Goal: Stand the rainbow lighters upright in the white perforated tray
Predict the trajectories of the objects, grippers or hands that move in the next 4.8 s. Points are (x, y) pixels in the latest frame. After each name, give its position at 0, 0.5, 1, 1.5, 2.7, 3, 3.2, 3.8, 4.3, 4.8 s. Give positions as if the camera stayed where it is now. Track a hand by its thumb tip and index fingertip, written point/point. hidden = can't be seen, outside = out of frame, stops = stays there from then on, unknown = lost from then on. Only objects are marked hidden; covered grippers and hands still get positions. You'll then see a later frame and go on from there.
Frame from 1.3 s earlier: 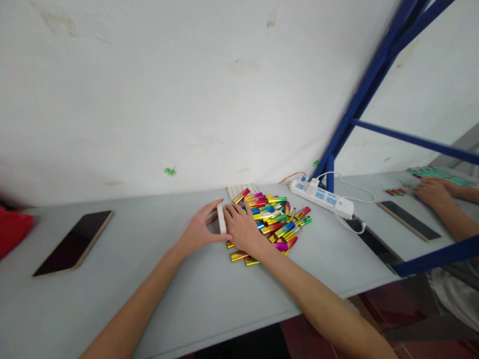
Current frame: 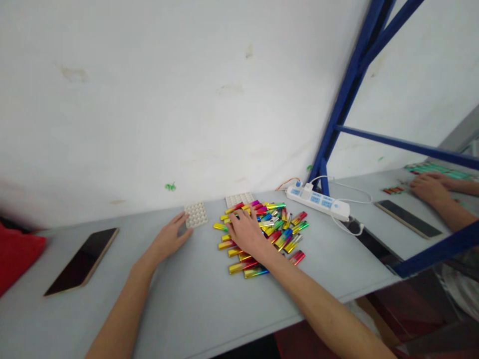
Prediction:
white perforated tray: (239, 199) (239, 199) (239, 199) (241, 199) (192, 260) (203, 253) stops
bunch of rainbow lighters: (264, 236) (265, 237) (265, 237) (265, 234) (254, 240) (251, 242) (252, 240) (245, 239) (247, 234) (247, 234)
left hand: (193, 228)/(190, 215) (193, 221)/(188, 210) (209, 212)/(209, 204) (229, 209)/(230, 205) (174, 280)/(177, 274) (190, 271)/(189, 272) (196, 270)/(190, 259) (186, 240)/(183, 242) (188, 255)/(189, 238) (190, 269)/(191, 245)
right hand: (227, 223)/(228, 219) (228, 224)/(230, 216) (228, 222)/(229, 215) (228, 222)/(229, 212) (232, 219)/(232, 211) (230, 218)/(230, 210) (230, 210)/(232, 209) (237, 200)/(236, 203) (297, 224)/(292, 220) (305, 260)/(299, 252)

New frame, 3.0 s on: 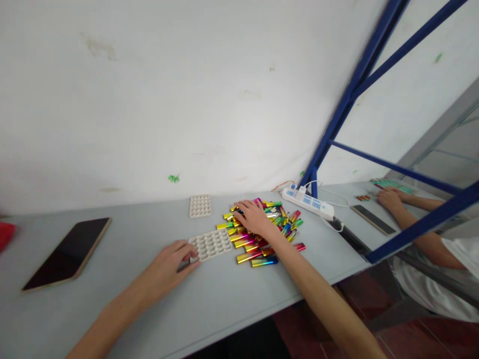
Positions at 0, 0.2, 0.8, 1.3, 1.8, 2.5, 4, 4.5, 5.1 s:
white perforated tray: (210, 244) (213, 244) (212, 244) (212, 243) (211, 244) (219, 240) (226, 236) (220, 242) (221, 242)
bunch of rainbow lighters: (261, 232) (260, 232) (256, 229) (261, 223) stops
red and gold lighter: (297, 247) (297, 247) (297, 247) (297, 247) (295, 248) (297, 232) (228, 210) (206, 226) (210, 225)
left hand: (198, 261)/(194, 263) (203, 260)/(196, 250) (195, 230)/(189, 234) (195, 246)/(192, 230) (195, 261)/(192, 238) (207, 254)/(202, 238) (218, 253)/(208, 240) (216, 255)/(205, 244) (216, 254)/(204, 245)
right hand: (234, 213)/(233, 206) (233, 206)/(234, 205) (241, 197)/(238, 199) (295, 220)/(290, 217) (301, 250)/(296, 244) (303, 229)/(302, 224) (229, 196)/(225, 217) (201, 229)/(206, 228) (204, 228)/(208, 225)

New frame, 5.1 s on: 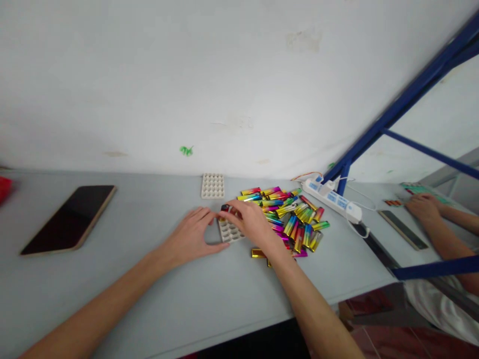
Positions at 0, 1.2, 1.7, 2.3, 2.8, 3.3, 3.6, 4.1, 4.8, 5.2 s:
blue and gold lighter: hidden (267, 213) (249, 205) (243, 205) (230, 214) (224, 215) (220, 212) stops
silver and gold lighter: hidden hidden hidden hidden hidden hidden hidden (284, 209) (259, 198) (252, 205)
left hand: (227, 242)/(214, 230) (222, 243)/(217, 224) (226, 242)/(220, 224) (224, 242)/(219, 222) (225, 241)/(219, 221) (225, 241)/(218, 223) (224, 239)/(217, 221) stops
right hand: (217, 213)/(221, 209) (269, 195)/(264, 206) (247, 192)/(249, 212) (242, 199)/(233, 209) (226, 211)/(229, 218) (219, 218)/(224, 216) (225, 216)/(233, 215) (288, 212)/(283, 208) (257, 187)/(253, 196) (253, 190)/(256, 214)

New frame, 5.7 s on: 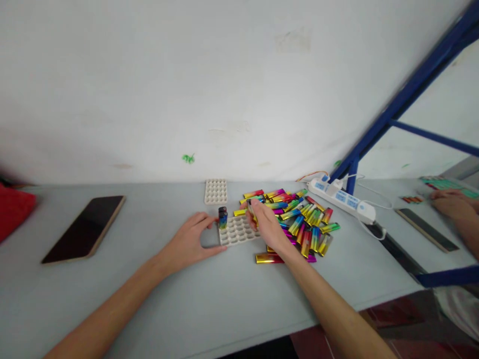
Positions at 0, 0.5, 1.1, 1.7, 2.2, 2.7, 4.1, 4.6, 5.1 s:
silver and gold lighter: (251, 212) (228, 223) (222, 223) stops
magenta and gold lighter: hidden hidden (273, 194) (271, 192) (273, 189) (257, 202) (230, 229) (225, 233) (223, 231)
right hand: (250, 199)/(243, 214) (232, 223)/(232, 221) (255, 205)/(257, 214) (276, 194)/(270, 193) (273, 191)/(270, 192) (256, 190)/(252, 201) (225, 234)/(228, 231) (223, 242)/(233, 240) (253, 192)/(249, 190)

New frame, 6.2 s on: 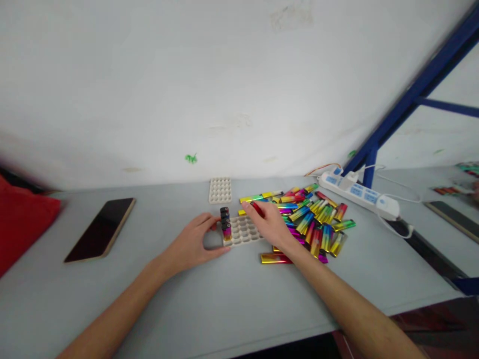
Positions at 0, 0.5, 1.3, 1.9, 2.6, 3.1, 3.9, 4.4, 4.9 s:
white perforated tray: (242, 230) (243, 231) (243, 227) (242, 231) (243, 230) (241, 235) (242, 235) (241, 240) (240, 242)
red and gold lighter: (257, 208) (256, 206) (227, 235) (219, 241) stops
red and gold lighter: hidden hidden (290, 194) (290, 194) (291, 184) (256, 201) (261, 208) (246, 218) (236, 221)
left hand: (229, 247)/(223, 230) (229, 247)/(223, 229) (228, 246)/(222, 231) (228, 244)/(220, 227) (227, 246)/(221, 227) (223, 249)/(220, 230) (222, 249)/(220, 227) (221, 253)/(221, 231) (230, 257)/(220, 232)
right hand: (242, 203)/(257, 220) (245, 202)/(253, 215) (223, 245)/(230, 237) (247, 217)/(253, 218) (290, 187)/(288, 183) (263, 189)/(260, 197) (249, 203)/(259, 218) (240, 213)/(252, 225) (232, 222)/(236, 223)

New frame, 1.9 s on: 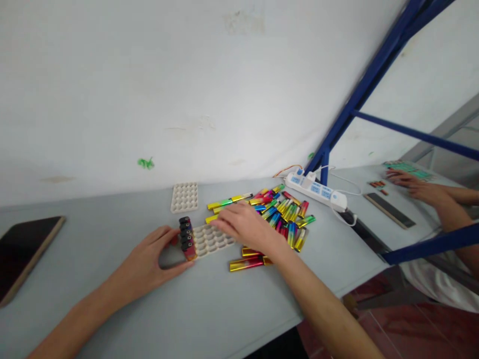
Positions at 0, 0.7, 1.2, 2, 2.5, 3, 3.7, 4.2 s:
white perforated tray: (211, 240) (211, 240) (209, 245) (211, 245) (209, 251) (209, 253) (207, 247) (207, 249)
red and gold lighter: (260, 195) (259, 187) (222, 208) (228, 215) (212, 228) (203, 231) (193, 229) (193, 229)
left hand: (194, 258)/(185, 239) (193, 260)/(187, 240) (188, 264)/(185, 244) (187, 265)/(185, 240) (186, 269)/(186, 244) (196, 272)/(185, 246) (190, 266)/(181, 245) (191, 265)/(184, 242)
right hand: (213, 226)/(222, 225) (258, 190)/(256, 187) (227, 196)/(226, 203) (216, 211)/(227, 225) (205, 223)/(219, 234) (197, 233)/(203, 233) (255, 207)/(253, 201) (252, 198)/(251, 191)

